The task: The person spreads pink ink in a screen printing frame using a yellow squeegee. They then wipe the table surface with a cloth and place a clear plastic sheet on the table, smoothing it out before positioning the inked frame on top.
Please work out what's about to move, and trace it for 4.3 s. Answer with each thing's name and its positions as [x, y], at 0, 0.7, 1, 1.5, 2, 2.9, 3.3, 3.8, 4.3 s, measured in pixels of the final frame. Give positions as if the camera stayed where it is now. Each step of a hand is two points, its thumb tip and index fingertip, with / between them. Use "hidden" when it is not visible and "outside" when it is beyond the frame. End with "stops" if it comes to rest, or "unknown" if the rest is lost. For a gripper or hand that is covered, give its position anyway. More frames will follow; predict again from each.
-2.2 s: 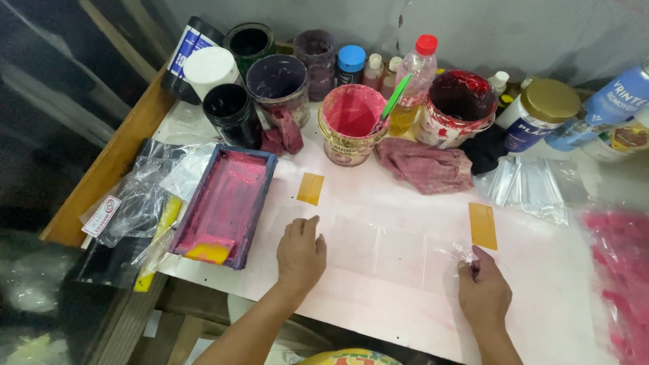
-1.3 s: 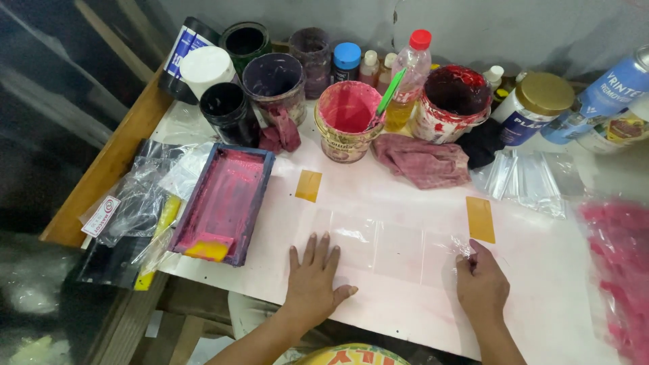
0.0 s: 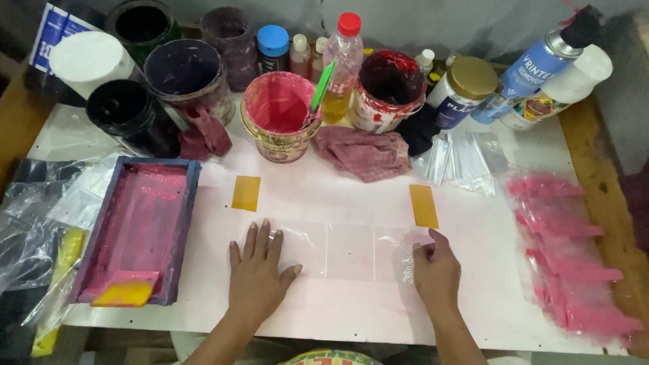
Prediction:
left hand: [297, 266]/[278, 234] [274, 247]/[262, 224] [266, 228]/[258, 218] [262, 223]/[257, 223] [260, 220]/[257, 225] [259, 219]/[255, 215] [260, 218]/[254, 216] [252, 216]/[248, 210] [279, 237]/[272, 218]
right hand: [422, 248]/[431, 232] [419, 243]/[423, 234] [418, 237]/[419, 233] [418, 239]/[417, 237] [423, 241]/[419, 238] [416, 238]/[424, 233] [416, 237]/[423, 233] [421, 235]/[426, 231] [431, 243]/[432, 235]

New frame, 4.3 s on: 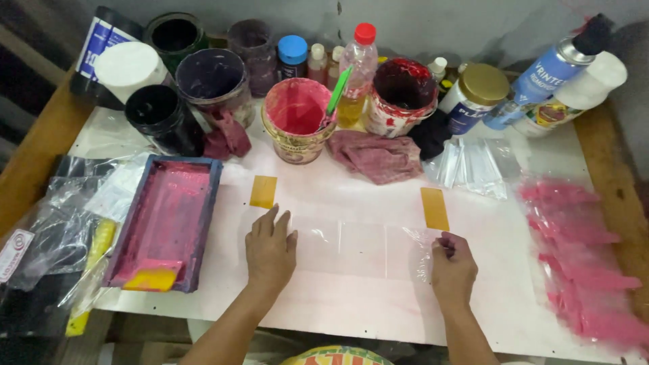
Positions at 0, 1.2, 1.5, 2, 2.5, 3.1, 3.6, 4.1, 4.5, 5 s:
left hand: [292, 233]/[287, 214] [278, 217]/[274, 216] [277, 212]/[275, 205] [278, 216]/[279, 214] [276, 215]/[279, 204] [284, 215]/[286, 214] [291, 219]/[287, 222] [310, 232]/[290, 229] [298, 239]/[291, 235] [308, 236]/[292, 234]
right hand: [440, 244]/[441, 236] [427, 240]/[425, 236] [430, 237]/[428, 235] [430, 238]/[432, 230] stops

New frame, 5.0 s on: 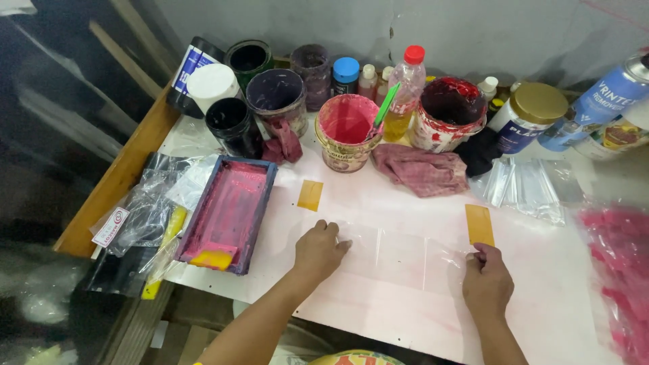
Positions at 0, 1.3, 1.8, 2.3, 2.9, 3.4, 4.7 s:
left hand: [347, 241]/[333, 238] [322, 235]/[321, 226] [323, 233]/[319, 234] [321, 231]/[318, 233] [321, 231]/[317, 233] [313, 231]/[304, 220] [344, 270]/[327, 239]
right hand: [475, 257]/[476, 247] [475, 258]/[476, 247] [473, 259]/[482, 250] [472, 258]/[482, 248] [472, 258]/[483, 249] [475, 258]/[483, 249] [418, 270]/[434, 244]

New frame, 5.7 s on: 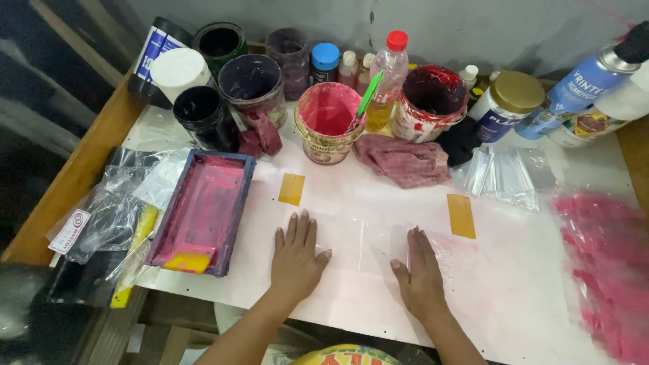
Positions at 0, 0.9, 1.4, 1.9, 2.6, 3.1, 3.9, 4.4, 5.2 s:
left hand: [327, 251]/[313, 221] [320, 248]/[306, 218] [319, 250]/[305, 219] [319, 249]/[303, 218] [384, 261]/[378, 225] [384, 264]/[374, 225] [385, 268]/[381, 230] [402, 284]/[400, 246] [365, 251]/[359, 219]
right hand: [396, 260]/[412, 233] [345, 257]/[365, 222] [398, 256]/[421, 222] [426, 262]/[456, 234] [416, 298]/[425, 262] [389, 297]/[395, 257] [417, 277]/[432, 243] [422, 297]/[427, 266] [398, 294]/[404, 259]

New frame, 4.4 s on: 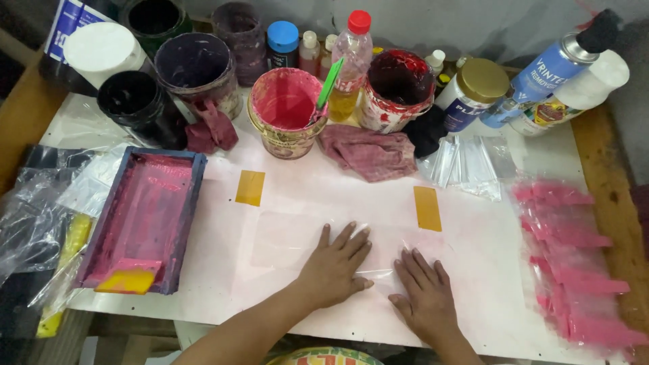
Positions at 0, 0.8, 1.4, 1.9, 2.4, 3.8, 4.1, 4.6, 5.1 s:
left hand: [371, 283]/[369, 243] [334, 250]/[327, 217] [331, 250]/[318, 215] [331, 249]/[318, 216] [371, 269]/[378, 244] [390, 265]/[388, 234] [395, 264]/[401, 236] [409, 280]/[417, 250] [329, 253]/[321, 218]
right hand: [392, 294]/[396, 262] [368, 293]/[374, 257] [366, 274]/[374, 241] [390, 273]/[403, 242] [365, 298]/[380, 259] [398, 264]/[408, 236] [408, 279]/[416, 252] [405, 291]/[412, 264] [411, 286]/[418, 259]

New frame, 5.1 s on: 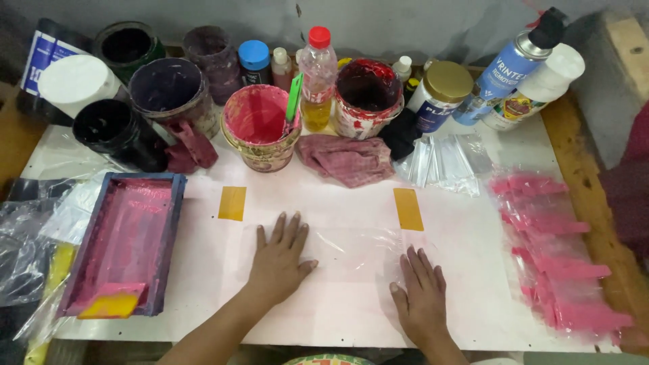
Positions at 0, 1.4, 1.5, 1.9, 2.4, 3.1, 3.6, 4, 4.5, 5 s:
left hand: [314, 260]/[305, 225] [427, 275]/[410, 229] [424, 271]/[405, 228] [358, 248]/[339, 212] [388, 293]/[375, 234] [391, 268]/[368, 222] [298, 233]/[272, 203] [408, 283]/[395, 233] [407, 280]/[388, 229] [427, 295]/[403, 238]
right hand: [397, 285]/[402, 258] [391, 284]/[396, 243] [390, 284]/[396, 244] [393, 279]/[400, 247] [393, 278]/[401, 247] [394, 277]/[400, 247] [396, 280]/[401, 248] [419, 277]/[422, 243] [398, 270]/[395, 241] [401, 262]/[397, 232]

